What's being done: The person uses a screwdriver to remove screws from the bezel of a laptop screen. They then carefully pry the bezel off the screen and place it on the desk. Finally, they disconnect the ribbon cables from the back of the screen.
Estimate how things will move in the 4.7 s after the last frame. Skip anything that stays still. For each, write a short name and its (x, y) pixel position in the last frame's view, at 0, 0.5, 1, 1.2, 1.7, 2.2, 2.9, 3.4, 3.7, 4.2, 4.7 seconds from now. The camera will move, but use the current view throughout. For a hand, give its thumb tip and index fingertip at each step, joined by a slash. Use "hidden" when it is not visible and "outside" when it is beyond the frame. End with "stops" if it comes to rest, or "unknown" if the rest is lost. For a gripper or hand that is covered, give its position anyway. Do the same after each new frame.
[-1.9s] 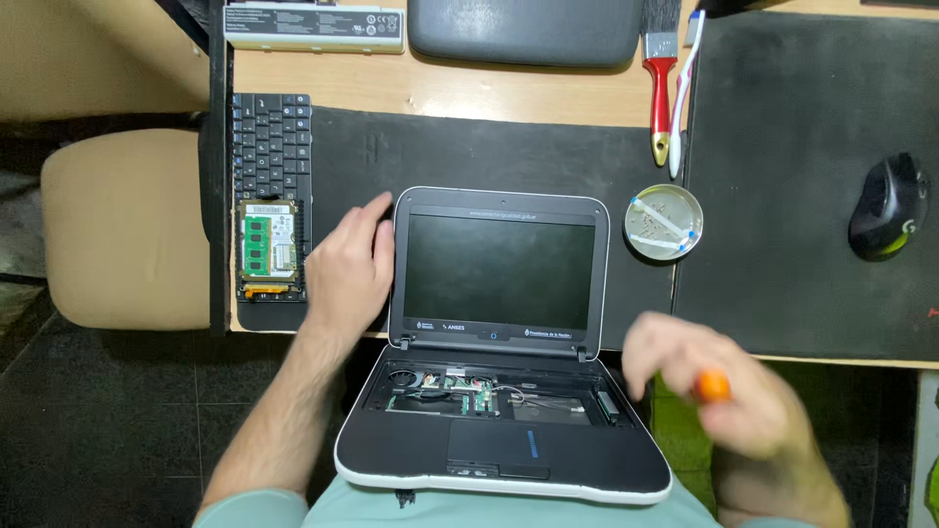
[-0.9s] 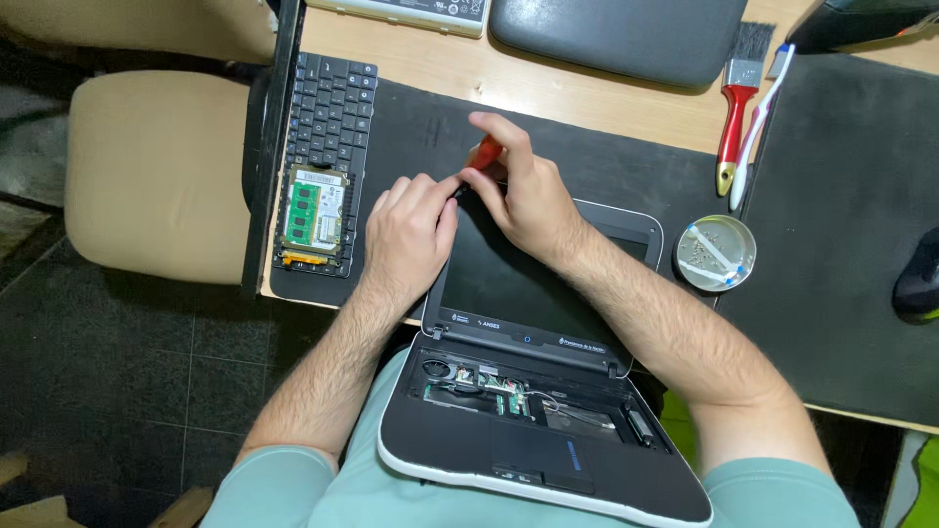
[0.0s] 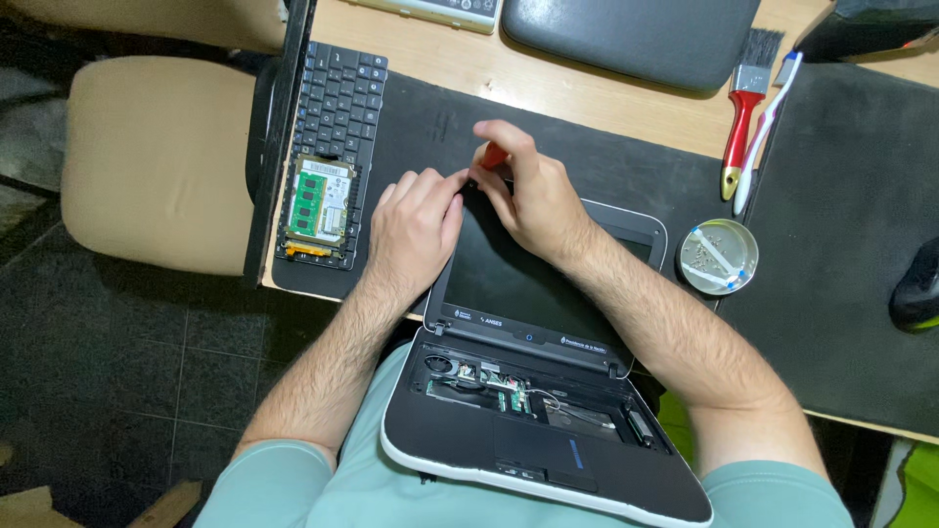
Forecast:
red and orange screwdriver: (490, 157) (484, 151) (469, 160) (474, 156) (477, 158) (477, 159) (477, 154) (485, 151) stops
left hand: (457, 196)/(467, 177) (458, 196)/(467, 180) (458, 197)/(461, 186) (458, 200)/(463, 188) (455, 197)/(456, 195) (457, 198)/(454, 199) (458, 196)/(461, 191) (458, 199)/(457, 195) (458, 197)/(458, 193) stops
right hand: (477, 170)/(482, 130) (487, 142)/(466, 112) (466, 161)/(455, 159) (465, 162)/(450, 151) (470, 153)/(463, 138) (489, 134)/(453, 126) (490, 131)/(453, 126) (472, 147)/(465, 141) (477, 142)/(465, 137) (499, 120)/(468, 118) (503, 124)/(467, 120)

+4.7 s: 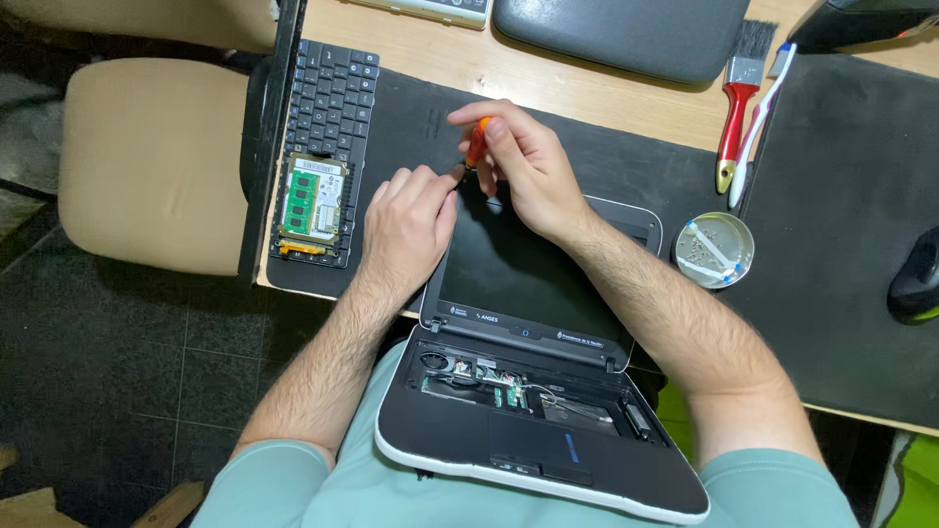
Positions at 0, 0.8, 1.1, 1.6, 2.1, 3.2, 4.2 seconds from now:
red and orange screwdriver: (477, 144) (477, 151) (481, 146) (480, 147) (472, 153) (542, 164) (783, 222)
right hand: (495, 119)/(458, 116) (494, 121)/(450, 120) (500, 117)/(456, 118) (499, 120)/(454, 123) (490, 129)/(450, 126) (558, 139)/(545, 143) (748, 216)/(758, 225)

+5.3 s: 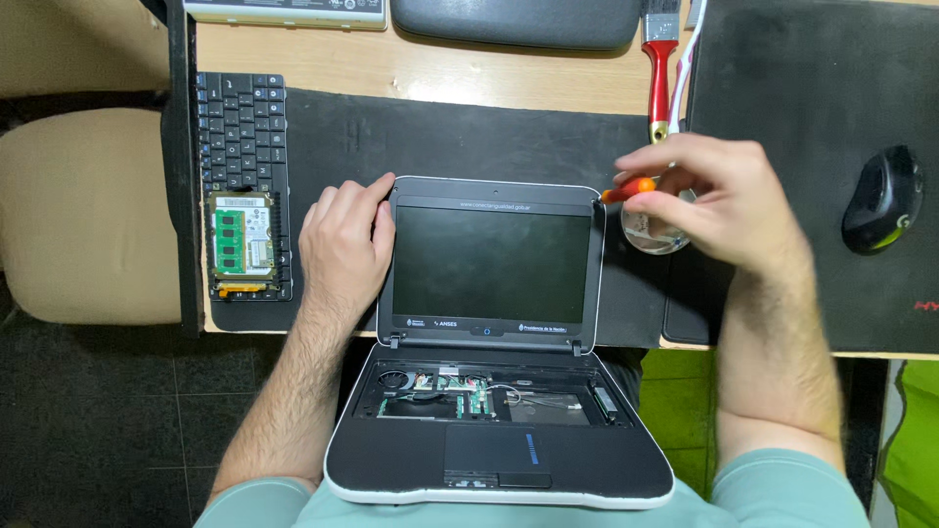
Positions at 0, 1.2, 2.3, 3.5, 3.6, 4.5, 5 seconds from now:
red and orange screwdriver: (627, 191) (631, 192) (629, 181) (641, 178) (628, 179) (645, 163) (633, 168)
right hand: (626, 205)/(622, 166) (631, 208)/(637, 152) (651, 175)/(619, 145) (633, 189)/(631, 161) (637, 167)/(616, 166) (652, 160)/(626, 146) (635, 165)/(606, 153)

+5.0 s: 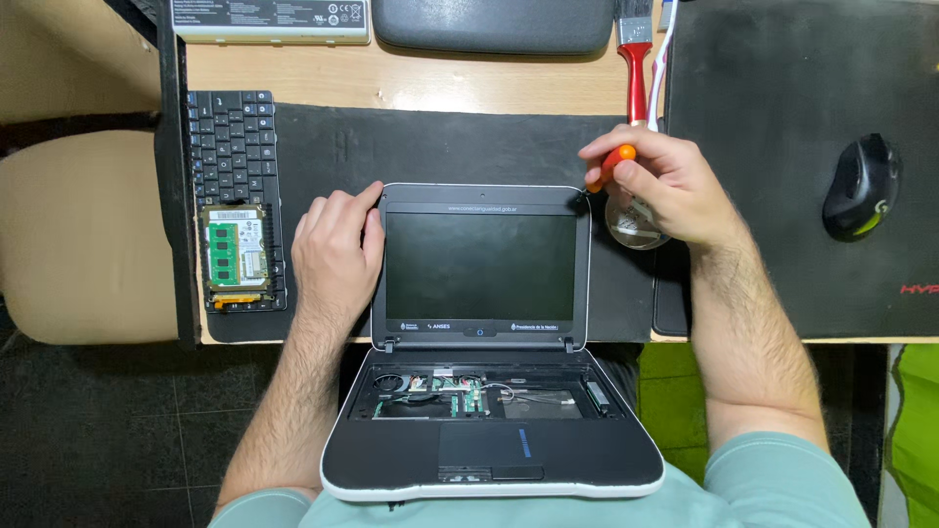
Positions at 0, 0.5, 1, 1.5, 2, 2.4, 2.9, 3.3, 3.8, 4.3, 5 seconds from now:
red and orange screwdriver: (612, 164) (608, 173) (620, 161) (698, 136) (701, 135) (703, 156) (671, 204) (707, 201) (664, 184) (631, 196) (658, 165)
round metal tin with screws: (643, 213) (643, 213) (643, 213) (643, 213) (643, 213) (643, 213) (660, 211) (687, 209) (651, 195) (625, 197) (634, 183)
left hand: (370, 209)/(380, 188) (370, 210)/(380, 187) (370, 210)/(380, 188) (369, 213)/(379, 188) (369, 212)/(379, 187) (369, 213)/(377, 186) (368, 214)/(375, 187) (426, 199)/(438, 173) (500, 201)/(500, 192) stops
right hand: (613, 162)/(585, 152) (614, 174)/(587, 165) (605, 173)/(593, 149) (662, 158)/(693, 125) (668, 171)/(682, 155) (654, 203)/(693, 171) (638, 259)/(664, 182) (664, 254)/(700, 189) (640, 242)/(649, 164) (611, 240)/(633, 179) (617, 186)/(659, 150)

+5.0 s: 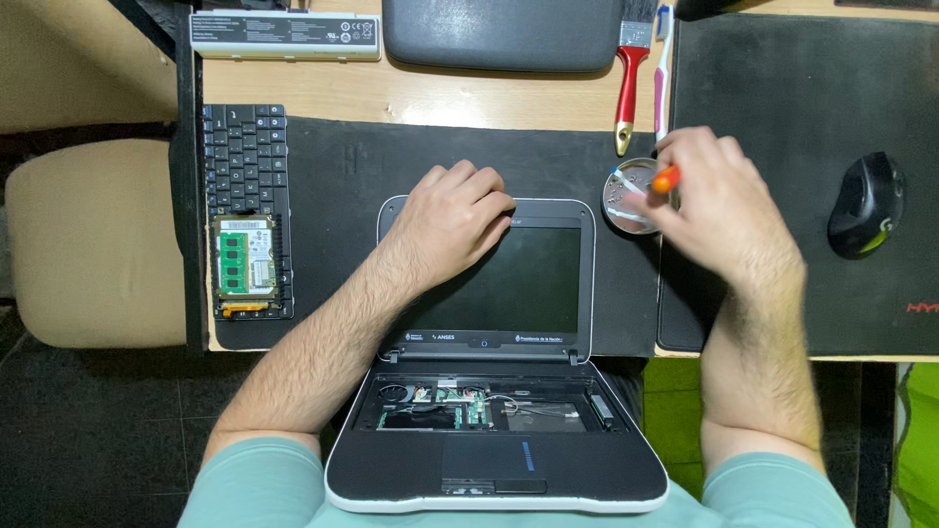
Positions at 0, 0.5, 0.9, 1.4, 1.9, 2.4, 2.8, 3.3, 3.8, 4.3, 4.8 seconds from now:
red and orange screwdriver: (665, 180) (672, 96) (685, 80) (671, 91) (655, 158) (709, 132) (661, 150) (719, 136) (636, 170) stops
round metal tin with screws: (640, 195) (640, 195) (640, 195) (640, 195) (645, 188) (665, 168) (663, 165) (687, 155) stops
white and pink toothbrush: (662, 82) (661, 75) (662, 54) stops
red-handled paintbrush: (631, 69) (631, 69) (631, 69) (643, 48) (638, 39) stops
left hand: (508, 216)/(505, 207) (509, 216)/(506, 205) (507, 216)/(506, 205) (507, 218)/(506, 207) (504, 210)/(505, 203) (491, 230)/(520, 202) (522, 220)/(537, 202) (532, 206)/(542, 196) stops
right hand: (623, 201)/(665, 166) (671, 112)/(689, 110) (666, 100)/(689, 82) (636, 125)/(672, 103) (623, 226)/(667, 165) (690, 111)/(694, 122) (632, 196)/(671, 131) (705, 134)/(685, 127) (598, 181)/(648, 143) (596, 181)/(646, 138) (604, 189)/(644, 145)

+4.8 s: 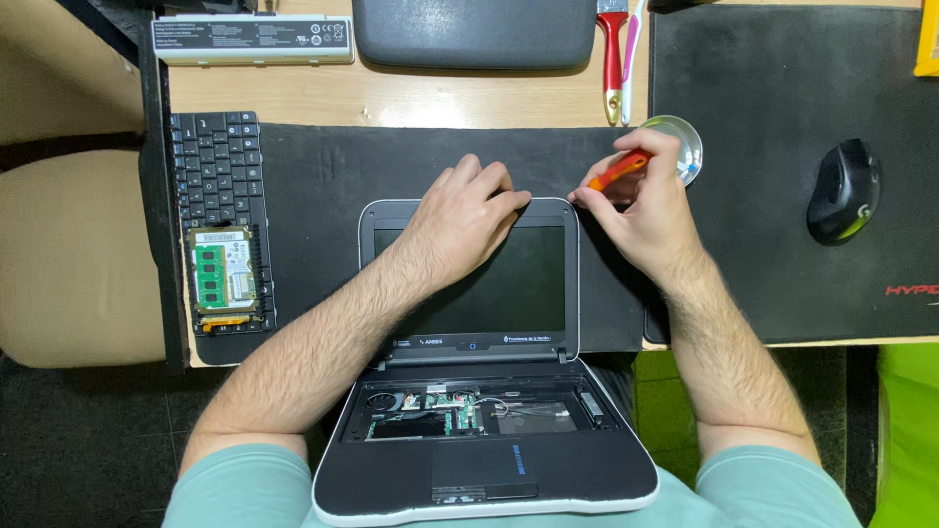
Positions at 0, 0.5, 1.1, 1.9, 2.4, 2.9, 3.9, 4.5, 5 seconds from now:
red and orange screwdriver: (613, 172) (598, 192) (603, 188) (628, 159) (617, 174) (626, 164) (626, 166) (469, 161) (369, 149)
left hand: (512, 210)/(520, 202) (513, 206)/(520, 202) (516, 211)/(524, 199) (522, 197)/(529, 200) (524, 199)/(529, 201) (520, 203)/(531, 195) (442, 200)/(436, 183) (359, 216)/(367, 191) (359, 218)/(356, 200)
right hand: (586, 187)/(623, 143) (578, 194)/(607, 179) (581, 194)/(608, 170) (596, 177)/(647, 112) (584, 190)/(634, 133) (592, 180)/(648, 118) (591, 182)/(660, 108) (451, 200)/(456, 124) (367, 187)/(358, 129)

